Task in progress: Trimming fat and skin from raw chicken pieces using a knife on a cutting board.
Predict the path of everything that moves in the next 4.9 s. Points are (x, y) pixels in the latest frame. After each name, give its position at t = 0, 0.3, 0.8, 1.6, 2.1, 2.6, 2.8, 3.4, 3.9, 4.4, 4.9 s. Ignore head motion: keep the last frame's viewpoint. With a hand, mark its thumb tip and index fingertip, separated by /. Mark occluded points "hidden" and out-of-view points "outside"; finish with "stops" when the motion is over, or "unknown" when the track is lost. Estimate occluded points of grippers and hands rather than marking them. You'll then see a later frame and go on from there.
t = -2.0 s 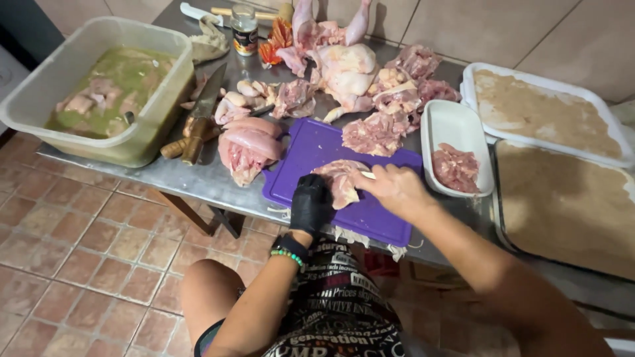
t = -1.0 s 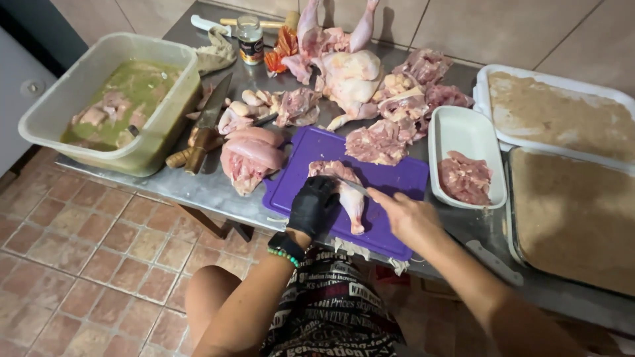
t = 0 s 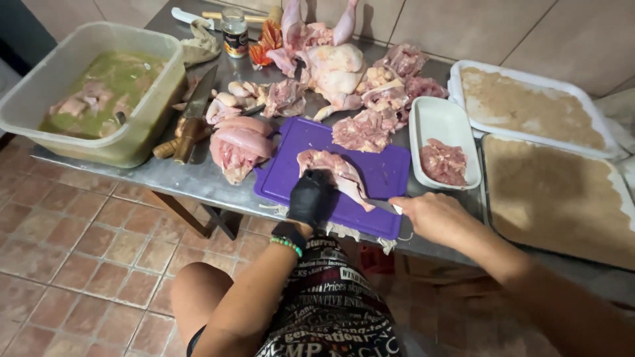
thin knife with cream handle: (391, 207) (366, 179) (347, 178) (396, 196) (389, 193) (384, 196) (396, 207) (404, 213) (384, 199) (377, 196) (371, 202)
raw chicken leg quarter meat: (332, 170) (327, 173) (320, 166) (339, 175) (339, 173) (334, 171) (335, 172) (336, 189) (338, 198) (343, 200) (338, 203)
left hand: (335, 185)/(329, 175) (338, 197)/(334, 193) (341, 199)/(335, 189) (349, 206)/(335, 183) (358, 199)/(352, 186) (350, 198)/(345, 186) (350, 197)/(348, 187) (351, 189)/(355, 183) (350, 178)/(348, 171) (349, 178)/(338, 161) (349, 182)/(343, 175)
right hand: (407, 212)/(390, 206) (391, 196)/(366, 184) (353, 188)/(340, 182) (415, 206)/(397, 197) (404, 203)/(382, 191) (401, 207)/(380, 195) (422, 223)/(398, 207) (415, 229)/(413, 217) (393, 223)/(397, 208) (382, 215)/(388, 203) (377, 221)/(380, 210)

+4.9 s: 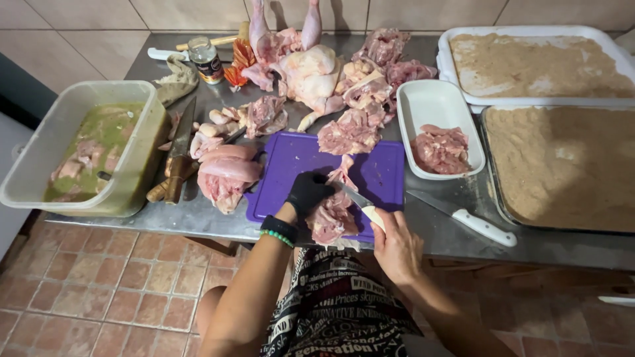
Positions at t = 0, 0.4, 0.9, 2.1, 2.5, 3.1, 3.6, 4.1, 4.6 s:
thin knife with cream handle: (365, 206) (367, 195) (366, 194) hidden (334, 189) (334, 183) (352, 185) (370, 215) (351, 202)
raw chicken leg quarter meat: (332, 212) (342, 213) (336, 205) (316, 203) (319, 178) (310, 172) (314, 175) (322, 181) (324, 181)
left hand: (339, 189)/(334, 182) (344, 197)/(337, 186) (331, 190)/(320, 169) (302, 152)/(297, 147) (272, 156)/(265, 156) (354, 219)/(338, 190) (331, 222)/(323, 193) (337, 228)/(330, 197) (359, 238)/(342, 202)
right hand: (374, 226)/(377, 213) (374, 210)/(383, 207) (369, 202)/(382, 208) (318, 185)/(317, 178) (350, 202)/(337, 189) (346, 186)/(341, 188) (364, 186)/(349, 186) (393, 219)/(378, 211) (382, 213)/(357, 203)

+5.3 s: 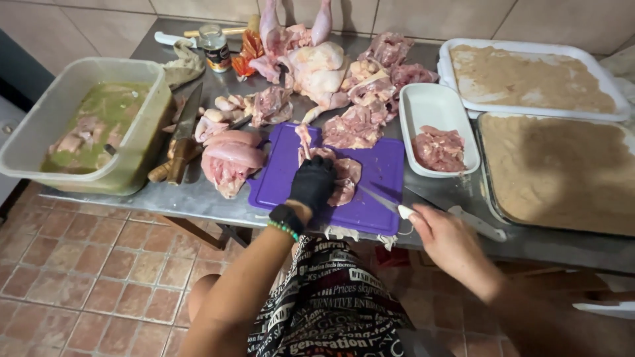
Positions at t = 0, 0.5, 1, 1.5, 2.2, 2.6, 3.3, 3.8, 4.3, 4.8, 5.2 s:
thin knife with cream handle: (395, 207) (369, 195) (349, 163) (374, 176) (365, 171) (345, 197) (350, 191) (357, 174) (322, 163) (366, 181) (353, 173)
raw chicken leg quarter meat: (337, 177) (334, 170) (334, 174) (341, 185) (324, 184) (324, 179) (319, 176) (333, 162) (332, 160) (331, 160) (334, 164)
left hand: (335, 188)/(331, 179) (339, 179)/(328, 174) (339, 182)/(332, 177) (337, 170)/(331, 161) (310, 200)/(298, 188) (318, 197)/(310, 190) (333, 200)/(311, 195) (333, 163)/(318, 164) (331, 174)/(317, 169) (346, 174)/(310, 159) (330, 170)/(316, 167)
right hand: (411, 219)/(411, 211) (382, 220)/(385, 209) (360, 184)/(364, 178) (385, 193)/(381, 193) (381, 189)/(372, 174) (367, 211)/(353, 197) (371, 205)/(356, 193) (370, 191)/(360, 173) (343, 179)/(327, 164) (380, 200)/(369, 183) (369, 191)/(357, 174)

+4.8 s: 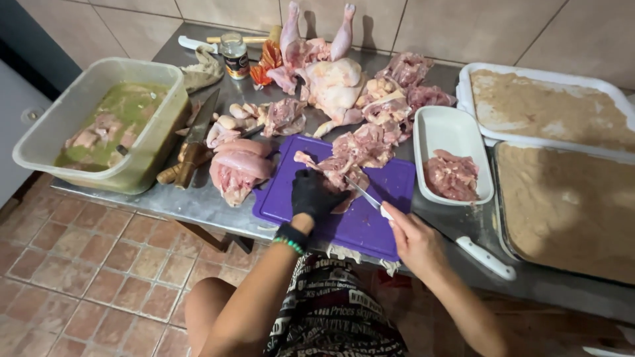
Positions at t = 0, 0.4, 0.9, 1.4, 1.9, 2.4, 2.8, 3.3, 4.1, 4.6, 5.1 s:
thin knife with cream handle: (375, 203) (363, 194) (334, 178) (343, 190) (325, 176) (325, 182) (337, 180) (401, 216) (407, 217) stops
raw chicken leg quarter meat: (341, 179) (344, 183) (337, 188) (336, 190) (328, 187) (323, 197) (312, 202) (306, 205) (326, 198) (310, 195) (320, 179)
chicken leg bone: hidden hidden hidden hidden (329, 169) (324, 171) (322, 162) (322, 162) (385, 100) hidden hidden
left hand: (355, 194)/(320, 174) (339, 187)/(325, 182) (336, 190)/(323, 182) (336, 193)/(323, 188) (337, 193)/(324, 185) (328, 203)/(319, 194) (308, 193)/(301, 185) (307, 197)/(297, 195) (373, 98)/(370, 75) (327, 155)/(324, 152) (321, 155)/(320, 148)
right hand: (389, 224)/(378, 205) (378, 214)/(367, 196) (356, 196)/(339, 180) (357, 204)/(344, 188) (349, 192)/(330, 178) (345, 192)/(326, 182) (361, 199)/(341, 184) (408, 234)/(408, 218) (414, 237)/(416, 221) stops

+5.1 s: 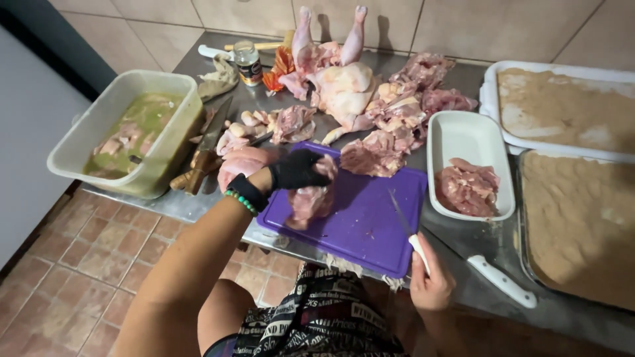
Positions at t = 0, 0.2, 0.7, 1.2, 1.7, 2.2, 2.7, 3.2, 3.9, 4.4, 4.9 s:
thin knife with cream handle: (410, 233) (414, 234) (421, 235) (415, 232) (410, 228) (414, 229) (415, 226) (427, 218) stops
wide knife with white riveted handle: (475, 261) (475, 261) (475, 261) (475, 261) (475, 261) (475, 261) (475, 261) (475, 261) (402, 252) (386, 222) (371, 205)
raw chicken leg quarter meat: (313, 193) (355, 178) (382, 143) (376, 146) stops
skin-on chicken leg quarter: (347, 79) (347, 79) (347, 79) (347, 79) (358, 80) (350, 48) (336, 137) (338, 200) (354, 204) stops
left hand: (320, 166)/(320, 159) (353, 159)/(349, 152) (359, 126)/(358, 105) (297, 136)/(290, 122) (347, 93)/(348, 66) (348, 57)/(348, 42) (350, 161)/(344, 148) (350, 219)/(332, 197) (385, 216)/(367, 214) (382, 210)/(370, 211) (368, 222)/(363, 214)
right hand: (417, 254)/(420, 238) (420, 254)/(423, 239) (426, 255)/(431, 239) (421, 250)/(427, 235) (417, 249)/(419, 235) (419, 250)/(420, 236) (419, 250)/(423, 232) (442, 274)/(450, 239) (407, 268)/(414, 250) (388, 228)/(391, 209) (374, 226)/(377, 201)

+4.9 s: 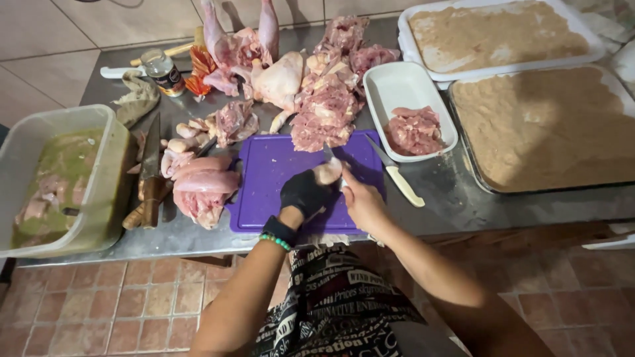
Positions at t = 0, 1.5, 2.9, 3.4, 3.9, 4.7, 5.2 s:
wide knife with white riveted handle: (338, 175) (333, 195) (317, 193) (296, 182) (379, 196) (402, 208) (403, 205)
skin-on chicken leg quarter: (323, 176) (304, 200) (283, 207) (284, 204) (235, 194) (257, 196) hidden
small chicken backbone piece: hidden (335, 173) (335, 173) (293, 164) (299, 166) (298, 90) (324, 57)
left hand: (341, 190)/(334, 185) (324, 199)/(317, 183) (280, 199)/(280, 194) (279, 204)/(274, 193) (270, 166)/(258, 154) (287, 84)/(287, 81) (319, 56)/(310, 59)
right hand: (347, 193)/(343, 170) (340, 213)/(331, 189) (329, 208)/(312, 188) (315, 204)/(299, 184) (387, 212)/(381, 187) (408, 230)/(404, 210) (408, 220)/(407, 198)

